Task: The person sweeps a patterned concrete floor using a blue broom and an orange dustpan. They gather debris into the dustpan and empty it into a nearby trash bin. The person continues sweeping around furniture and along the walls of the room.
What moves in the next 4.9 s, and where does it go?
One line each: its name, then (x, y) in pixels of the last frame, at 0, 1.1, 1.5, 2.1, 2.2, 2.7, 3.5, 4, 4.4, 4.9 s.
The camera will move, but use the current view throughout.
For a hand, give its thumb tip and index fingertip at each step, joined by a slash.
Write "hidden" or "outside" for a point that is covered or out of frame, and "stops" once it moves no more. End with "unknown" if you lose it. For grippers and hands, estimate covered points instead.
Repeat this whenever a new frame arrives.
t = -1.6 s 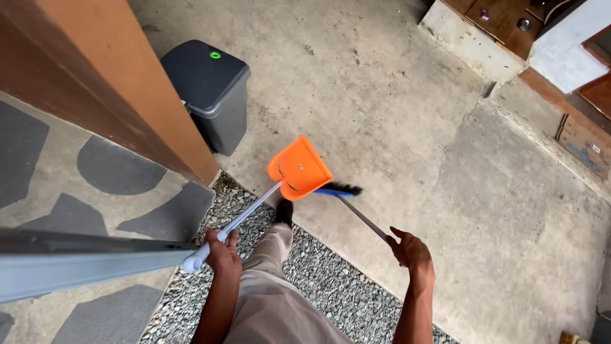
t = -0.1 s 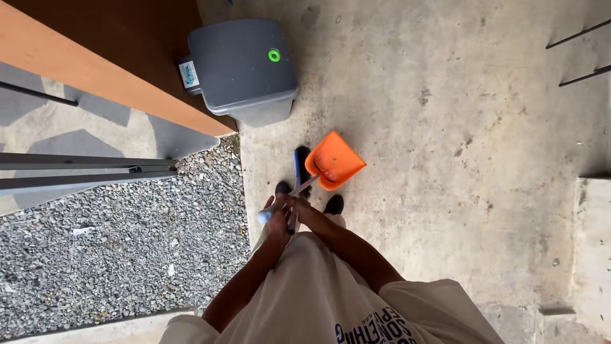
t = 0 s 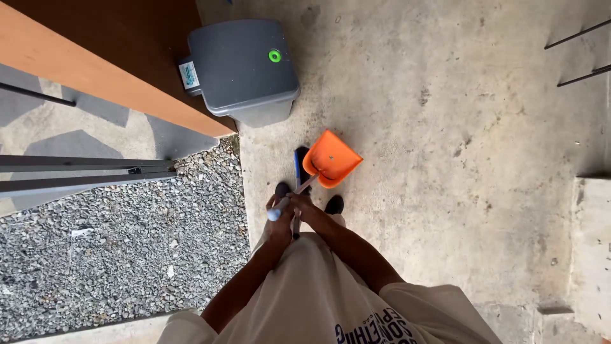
orange long-handled dustpan: (329, 161) (394, 103) (387, 61) (357, 31) (354, 7) outside (252, 52) (244, 55) (249, 58) (262, 70)
blue broom with black bristles: (299, 169) (272, 158) (267, 168) (262, 167) (260, 161) (259, 156) (258, 163) (256, 171) (257, 173) (259, 177)
left hand: (297, 210)/(292, 197) (276, 217)/(270, 202) (268, 203)/(264, 195) (272, 187)/(266, 179) (269, 181)/(264, 173) (261, 170)/(258, 166) (260, 187)/(256, 181) (264, 190)/(259, 184) (261, 189)/(258, 183) (266, 198)/(262, 192)
right hand: (290, 182)/(293, 191) (405, 155)/(400, 155) (410, 124)/(409, 125) (411, 113)/(409, 114) (411, 112)/(411, 112) (421, 130)/(414, 112) (374, 131)/(363, 115) (373, 136)/(361, 120) (367, 134)/(356, 119) (374, 146)/(364, 129)

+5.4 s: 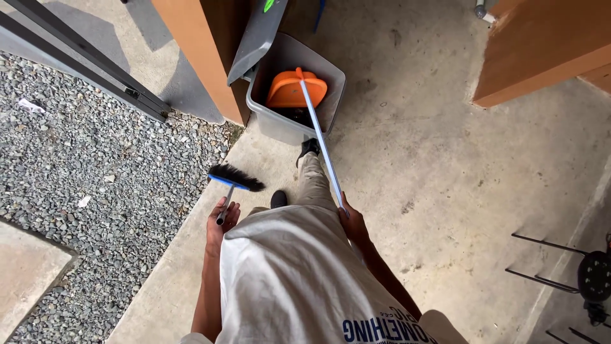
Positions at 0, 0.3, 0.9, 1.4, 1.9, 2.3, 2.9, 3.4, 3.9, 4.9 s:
orange long-handled dustpan: (299, 90) (297, 102) (304, 95) (499, 116) (403, 277) (240, 242) (40, 250) outside outside outside
blue broom with black bristles: (234, 183) (233, 184) (232, 189) (239, 196) (221, 239) (147, 262) outside outside outside outside
left hand: (227, 206)/(226, 197) (228, 210)/(226, 201) (229, 209)/(229, 200) (235, 218)/(238, 211) (198, 274)/(190, 279) (166, 305)/(164, 294) outside outside outside outside
right hand: (340, 207)/(342, 191) (341, 213)/(341, 196) (352, 225)/(353, 207) (459, 269)/(467, 258) (406, 295)/(405, 296) (292, 273)/(285, 271) (63, 251)/(64, 256) outside outside outside

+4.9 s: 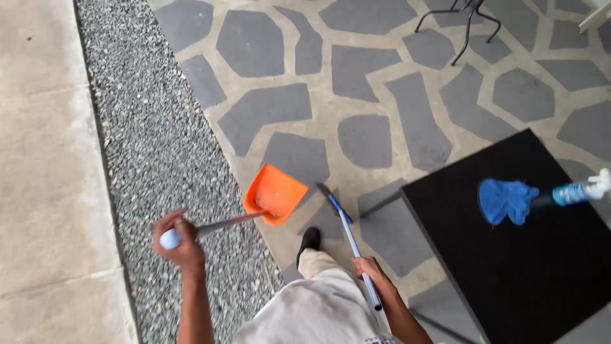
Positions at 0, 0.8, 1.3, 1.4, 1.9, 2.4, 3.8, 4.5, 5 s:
orange long-handled dustpan: (273, 198) (248, 23) outside outside outside outside outside outside outside
blue broom with black bristles: (339, 208) (335, 86) (385, 37) (396, 25) outside outside outside outside outside
left hand: (182, 221)/(182, 219) (229, 8)/(231, 2) outside outside outside outside outside outside outside
right hand: (356, 262)/(361, 271) (362, 136)/(358, 136) (362, 51)/(359, 53) (372, 38)/(369, 40) (405, 4)/(404, 3) outside outside outside outside

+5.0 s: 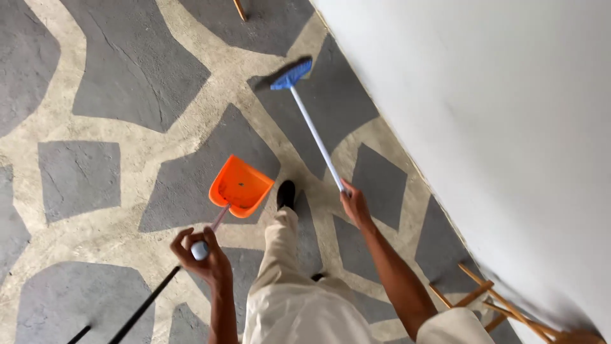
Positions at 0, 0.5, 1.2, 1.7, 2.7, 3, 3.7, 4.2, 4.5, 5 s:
orange long-handled dustpan: (239, 188) (251, 108) (309, 123) (371, 150) (421, 249) (425, 252) (421, 252) (444, 255) (434, 239) (383, 169)
blue broom with black bristles: (290, 77) (306, 17) (355, 60) (392, 137) (423, 200) (436, 232) (473, 255) (482, 263) (487, 275) (457, 235)
left hand: (204, 230)/(191, 232) (213, 168)/(196, 156) (271, 149)/(262, 132) (324, 188)/(322, 178) (376, 251)/(379, 245) (390, 251)/(394, 247) (380, 262)/(383, 260) (398, 257)/(401, 254) (377, 228)/(374, 218) (351, 156)/(357, 151)
right hand: (341, 193)/(340, 179) (346, 117)/(346, 108) (378, 185)/(380, 170) (397, 243)/(396, 232) (398, 303)/(400, 290) outside/(397, 333) (406, 284)/(411, 280) outside (436, 307)/(442, 307) (409, 285)/(413, 280)

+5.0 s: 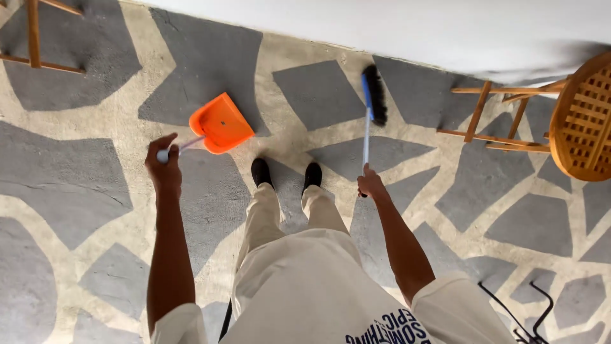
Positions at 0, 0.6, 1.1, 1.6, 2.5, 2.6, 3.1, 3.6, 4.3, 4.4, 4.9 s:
orange long-handled dustpan: (219, 125) (170, 130) (133, 133) (114, 142) (83, 159) (81, 157) (60, 145) (54, 139) (40, 139) (43, 138) (53, 135)
blue broom with black bristles: (370, 98) (188, 126) (241, 72) (191, 110) (132, 26) (128, 33) (96, 131) outside (73, 98) (78, 115) (45, 84)
left hand: (176, 146)/(174, 139) (156, 106)/(152, 97) (79, 175)/(70, 167) (74, 150)/(65, 139) (75, 204)/(64, 197) (68, 201)/(57, 194) (39, 176)/(30, 169) (47, 185)/(33, 176) (28, 180)/(16, 170) (27, 177)/(14, 166) (41, 183)/(26, 176)
right hand: (359, 178)/(366, 168) (266, 189)/(266, 177) (319, 173)/(323, 159) (263, 164)/(270, 161) (230, 72)/(229, 63) (219, 70)/(219, 62) (197, 94)/(194, 94) (127, 22)/(122, 21) (167, 63)/(172, 63) (178, 78)/(183, 77) (193, 69)/(190, 65)

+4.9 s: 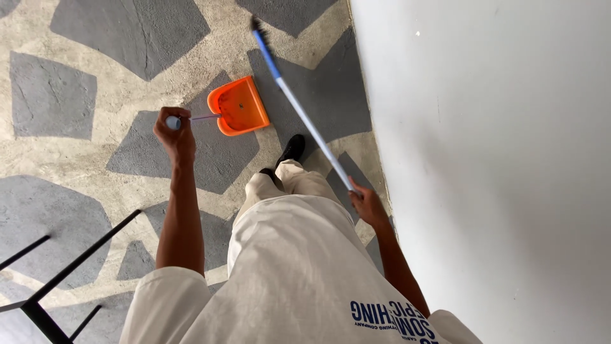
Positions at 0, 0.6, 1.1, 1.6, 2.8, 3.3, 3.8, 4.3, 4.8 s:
orange long-handled dustpan: (237, 108) (217, 109) (192, 109) (163, 95) (133, 72) (132, 66) (188, 9) outside outside
blue broom with black bristles: (270, 59) (239, 93) (228, 61) (290, 8) (244, 46) (146, 23) outside outside outside
left hand: (185, 117)/(188, 112) (178, 110)/(182, 109) (167, 110)/(170, 112) (127, 113)/(124, 108) (113, 62)/(115, 58) (103, 46)/(105, 47) outside outside outside
right hand: (349, 193)/(347, 180) (316, 178)/(315, 169) (317, 192)/(317, 176) (326, 98)/(331, 93) (283, 141)/(290, 131) (265, 162)/(269, 149) (343, 97)/(348, 91) (314, 73)/(314, 76) (341, 79)/(341, 73)

